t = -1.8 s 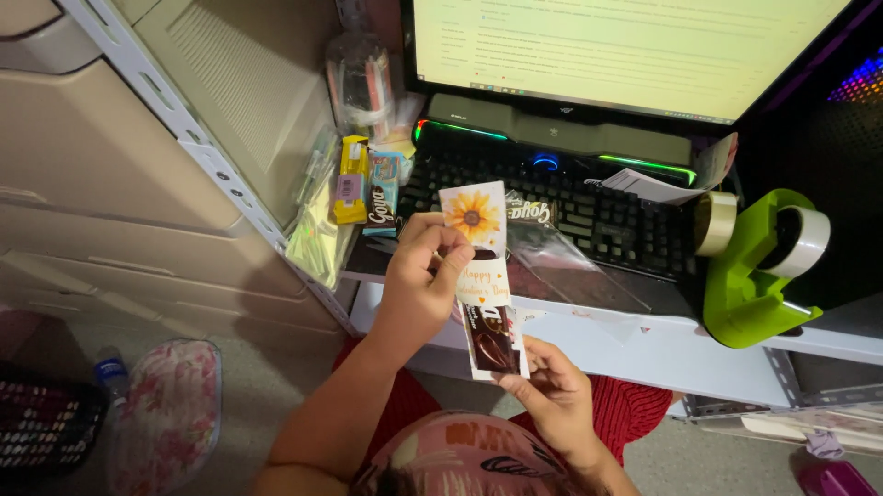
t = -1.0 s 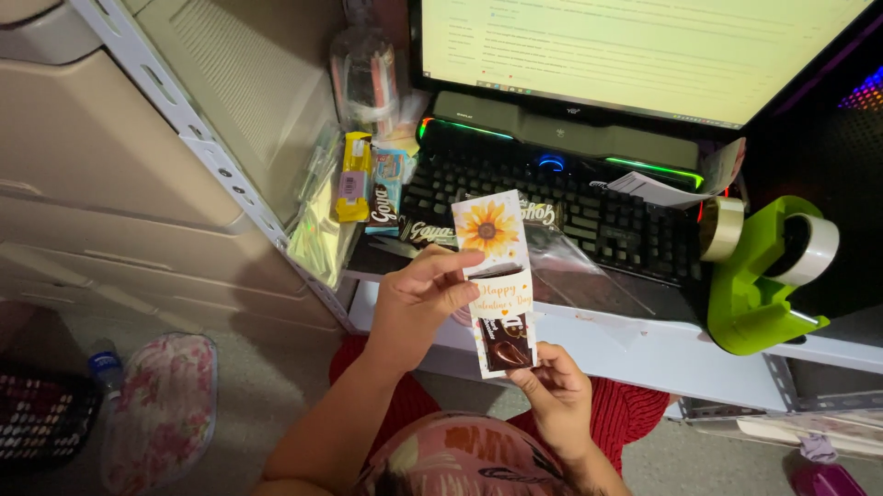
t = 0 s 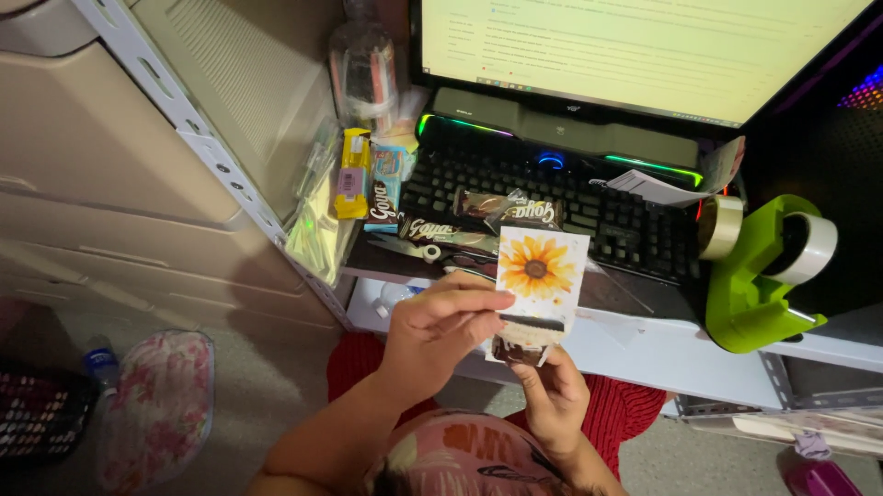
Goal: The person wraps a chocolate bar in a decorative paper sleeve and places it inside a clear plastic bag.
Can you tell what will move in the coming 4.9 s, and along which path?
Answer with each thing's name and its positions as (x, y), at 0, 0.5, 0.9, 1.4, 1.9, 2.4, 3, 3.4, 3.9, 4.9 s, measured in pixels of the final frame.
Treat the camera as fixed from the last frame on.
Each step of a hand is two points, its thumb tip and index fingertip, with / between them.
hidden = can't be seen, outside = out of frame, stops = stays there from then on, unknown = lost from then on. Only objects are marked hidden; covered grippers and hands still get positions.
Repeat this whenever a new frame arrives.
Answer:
sunflower paper sleeve: (533, 303) (542, 311) (526, 300) (510, 284) (526, 275) (526, 278) (525, 283) (524, 287) (523, 286) (498, 308)
dark brown Goya chocolate bar: (524, 342) (531, 343) (523, 335) (526, 296) (544, 279) (536, 281) (522, 284) (522, 288) (520, 286) (498, 306)
left hand: (501, 322)/(510, 303) (501, 321)/(511, 312) (494, 307)/(500, 297) (471, 270)/(460, 287) (500, 281)/(492, 283) (489, 283)/(481, 288) (476, 294)/(466, 295) (479, 295)/(467, 284) (481, 291)/(476, 270) (467, 261)/(468, 268)
right hand: (519, 366)/(529, 353) (523, 358)/(528, 357) (520, 360)/(521, 365) (576, 338)/(567, 336) (603, 290)/(605, 274) (604, 293)/(605, 276) (604, 290)/(609, 270) (604, 291)/(609, 270) (546, 318)/(542, 260) (487, 346)/(511, 299)

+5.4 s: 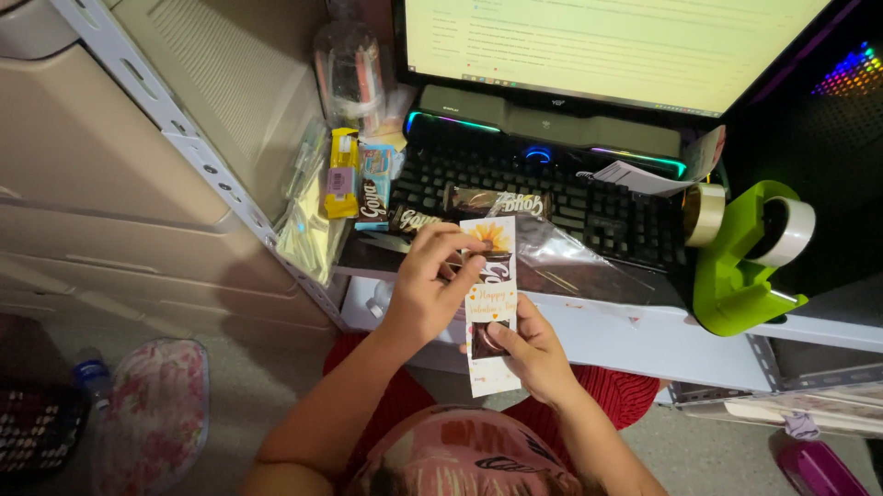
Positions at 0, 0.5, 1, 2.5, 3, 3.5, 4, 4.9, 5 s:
sunflower paper sleeve: (491, 306) (490, 309) (493, 309) (507, 271) (504, 261) (510, 253) (508, 252) (491, 240) (490, 237)
dark brown Goya chocolate bar: (491, 306) (490, 307) (493, 310) (503, 283) (499, 277) (505, 271) (505, 268) (492, 247) (490, 243)
left hand: (479, 257)/(475, 244) (476, 251)/(479, 251) (495, 279)/(498, 264) (522, 240)/(504, 236) (518, 234)/(501, 231) (510, 238)/(487, 186) (509, 237)/(497, 203) (496, 212)/(492, 204) (492, 206)/(487, 201)
right hand: (486, 328)/(481, 300) (476, 336)/(472, 307) (485, 333)/(483, 307) (538, 222)/(515, 222) (533, 231)/(513, 227) (525, 241)/(517, 230) (522, 241)/(518, 230) (506, 267)/(493, 255) (502, 280)/(491, 260)

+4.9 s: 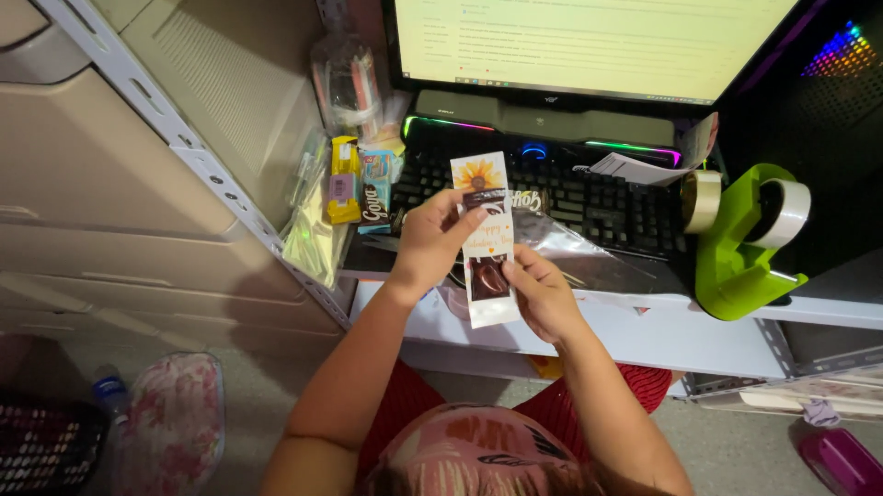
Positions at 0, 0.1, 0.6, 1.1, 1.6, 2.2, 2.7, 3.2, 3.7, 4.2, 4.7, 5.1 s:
sunflower paper sleeve: (486, 237) (485, 235) (481, 230) (487, 217) (493, 220) (498, 221) (492, 226) (494, 226) (493, 236) (498, 236) stops
left hand: (488, 210)/(485, 202) (484, 204)/(480, 199) (471, 194)/(470, 196) (481, 184)/(480, 174) (486, 194)/(492, 176) (484, 209)/(492, 181) (480, 190)/(485, 182) (486, 185)/(488, 177) (488, 214)/(493, 194) (498, 230)/(500, 197) (495, 221)/(498, 191) (497, 222)/(497, 189)
right hand: (503, 263)/(490, 252) (499, 276)/(488, 257) (504, 280)/(485, 266) (500, 289)/(489, 258) (502, 285)/(491, 264) (512, 282)/(501, 272) (518, 288)/(499, 281) (511, 288)/(500, 274) (503, 291)/(498, 275) (506, 289)/(500, 272) (515, 283)/(500, 266) (508, 287)/(502, 264)

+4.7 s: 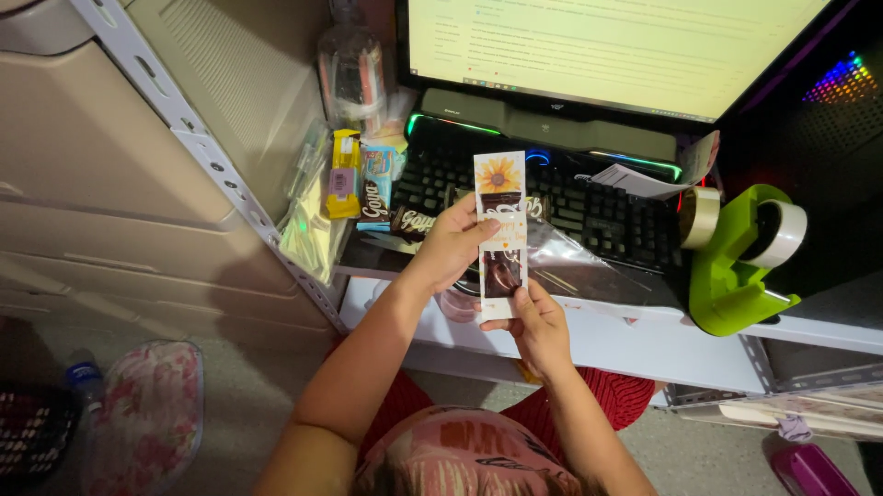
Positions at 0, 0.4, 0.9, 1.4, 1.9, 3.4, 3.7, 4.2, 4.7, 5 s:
sunflower paper sleeve: (502, 237) (503, 235) (503, 233) (486, 242) (562, 254) (680, 266) (643, 243) (646, 247) (713, 240) (709, 237)
dark brown Goya chocolate bar: (502, 245) (503, 243) (504, 242) (489, 249) (560, 265) (673, 272) (635, 248) (640, 251) (705, 243) (706, 240)
clear plastic bag: (570, 263) (570, 263) (570, 263) (570, 263) (570, 263) (563, 217) (533, 210) (579, 211) (575, 252) (576, 270)
left hand: (500, 226)/(504, 195) (502, 227)/(503, 193) (507, 225)/(512, 199) (473, 201)/(512, 203) (495, 212)/(491, 201) (498, 131)/(510, 139) (498, 124)/(516, 127) (531, 180)/(575, 156) (524, 180)/(580, 186) (558, 240)/(592, 221)
right hand: (516, 289)/(501, 271) (508, 292)/(503, 268) (514, 290)/(504, 268) (508, 296)/(496, 276) (565, 298)/(560, 284) (632, 302)/(656, 276) (601, 272)/(621, 247) (620, 268)/(630, 252) (678, 257)/(692, 246) (682, 259)/(692, 243)

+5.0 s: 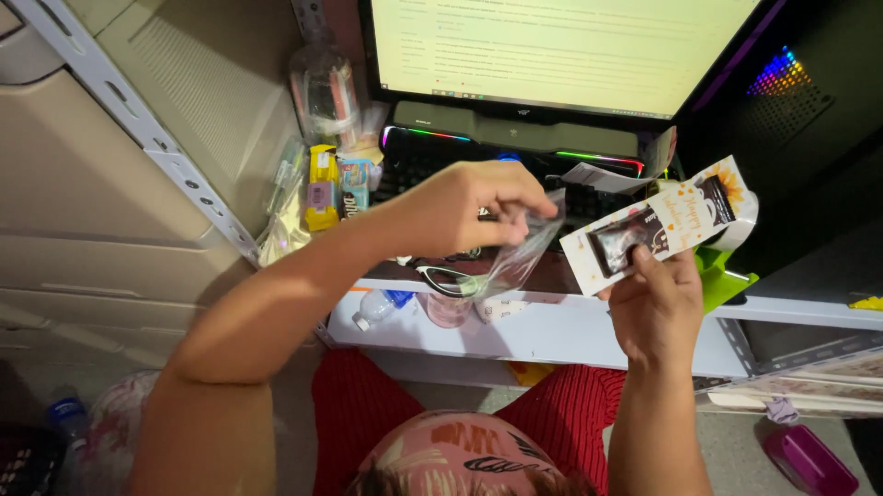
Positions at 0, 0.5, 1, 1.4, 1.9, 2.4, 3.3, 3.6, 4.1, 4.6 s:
sunflower paper sleeve: (662, 225) (696, 233) (680, 237) (677, 234) (663, 233) (673, 229) (658, 215) (630, 218) (600, 217) (614, 208)
dark brown Goya chocolate bar: (660, 227) (692, 238) (676, 239) (673, 238) (661, 236) (663, 234) (655, 222) (627, 225) (598, 222) (610, 213)
clear plastic bag: (519, 255) (514, 301) (498, 337) (524, 295) (517, 290) (523, 280) (535, 311) (528, 317) (505, 320) (512, 317)
left hand: (519, 235)/(549, 214) (533, 260)/(532, 267) (541, 258)/(516, 254) (540, 240)/(522, 255) (535, 240)/(529, 255) (533, 242)/(551, 227) (589, 277)/(583, 279) (600, 291)/(585, 276) (600, 291)/(576, 272) (599, 276)/(572, 266)
right hand: (639, 247)/(647, 231) (670, 273)/(679, 228) (658, 268)/(664, 236) (655, 267)/(657, 241) (645, 259)/(651, 245) (638, 257)/(652, 240) (637, 255)/(637, 226) (613, 253)/(608, 231) (602, 238)/(588, 232) (601, 235)/(590, 227)

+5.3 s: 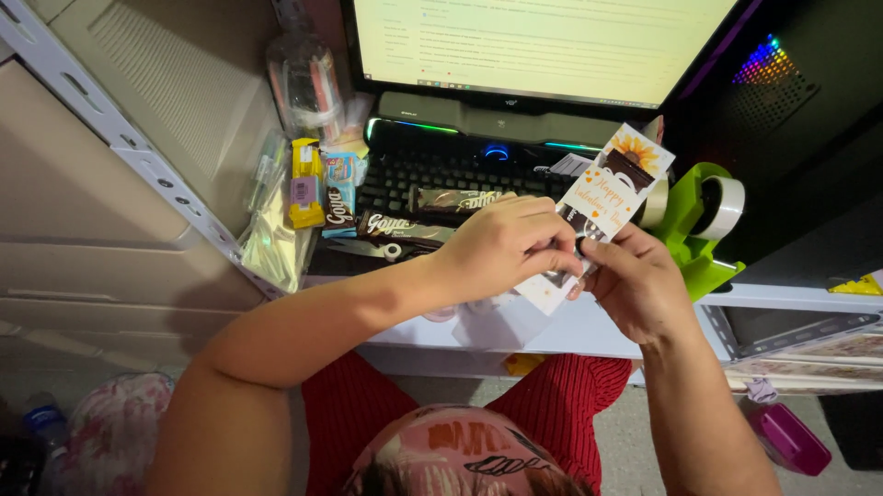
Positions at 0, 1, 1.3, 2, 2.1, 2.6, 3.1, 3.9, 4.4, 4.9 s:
sunflower paper sleeve: (597, 212) (590, 223) (565, 243) (540, 273) (535, 277) (534, 275) (528, 279) (519, 284) (545, 263) (494, 248)
dark brown Goya chocolate bar: (593, 218) (581, 239) (557, 261) (532, 288) (527, 291) (528, 286) (521, 293) (509, 303) (542, 278) (487, 261)
clear plastic bag: (506, 314) (507, 325) (502, 332) (508, 322) (507, 320) (523, 290) (528, 279) (522, 278) (546, 249) (503, 232)
left hand: (584, 261)/(563, 252) (586, 278)/(571, 265) (581, 272)/(568, 260) (579, 256)/(568, 246) (582, 256)/(570, 246) (599, 262)/(572, 238) (591, 236)/(575, 224) (604, 232)/(573, 213) (538, 206)/(538, 197) (511, 162)/(517, 178)
right hand: (582, 240)/(576, 236) (607, 246)/(587, 265) (588, 253)/(569, 267) (576, 259)/(554, 257) (577, 264)/(556, 263) (593, 227)/(590, 199) (600, 243)/(567, 245) (565, 261)/(569, 256) (571, 199)/(571, 193) (556, 193)/(553, 200)

